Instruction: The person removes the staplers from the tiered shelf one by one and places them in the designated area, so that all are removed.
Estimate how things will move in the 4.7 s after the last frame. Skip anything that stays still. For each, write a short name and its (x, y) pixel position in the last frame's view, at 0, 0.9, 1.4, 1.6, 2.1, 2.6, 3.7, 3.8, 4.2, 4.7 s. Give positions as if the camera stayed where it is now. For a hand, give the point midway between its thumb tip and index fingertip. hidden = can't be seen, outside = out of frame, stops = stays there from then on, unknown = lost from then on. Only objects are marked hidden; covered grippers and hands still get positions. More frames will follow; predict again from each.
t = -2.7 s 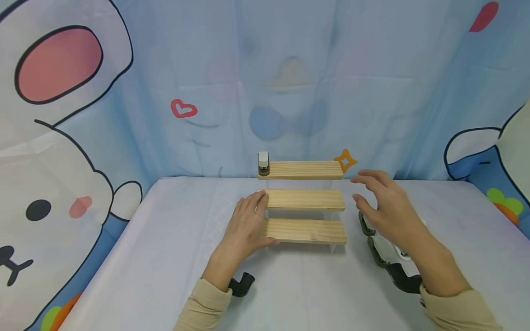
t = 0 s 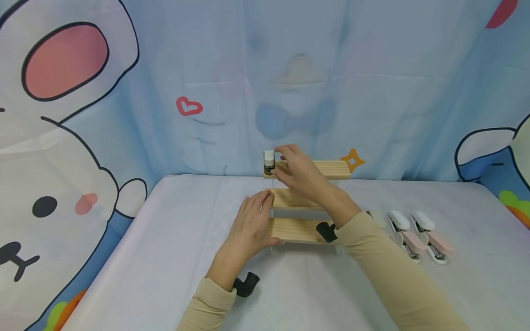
small white and dark gray stapler: (269, 163) (273, 164) (276, 165) (279, 165) (294, 164) (308, 170) (349, 188) (353, 190) (370, 202) (395, 218)
right hand: (287, 161) (282, 166) (285, 164) (288, 164) (303, 164) (316, 170) (357, 188) (362, 190) (378, 201) (400, 217)

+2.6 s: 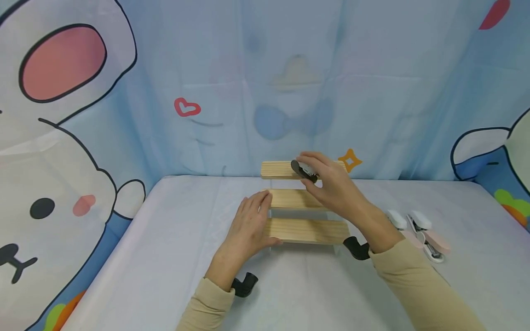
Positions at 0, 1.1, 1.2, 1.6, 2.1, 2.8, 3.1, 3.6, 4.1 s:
small white and dark gray stapler: (305, 170) (345, 187) (350, 189) (367, 201) (391, 217) (414, 231) (424, 239) (439, 250) (447, 262)
right hand: (313, 170) (354, 188) (358, 190) (374, 200) (396, 216) (418, 230) (428, 236) (441, 246) (451, 259)

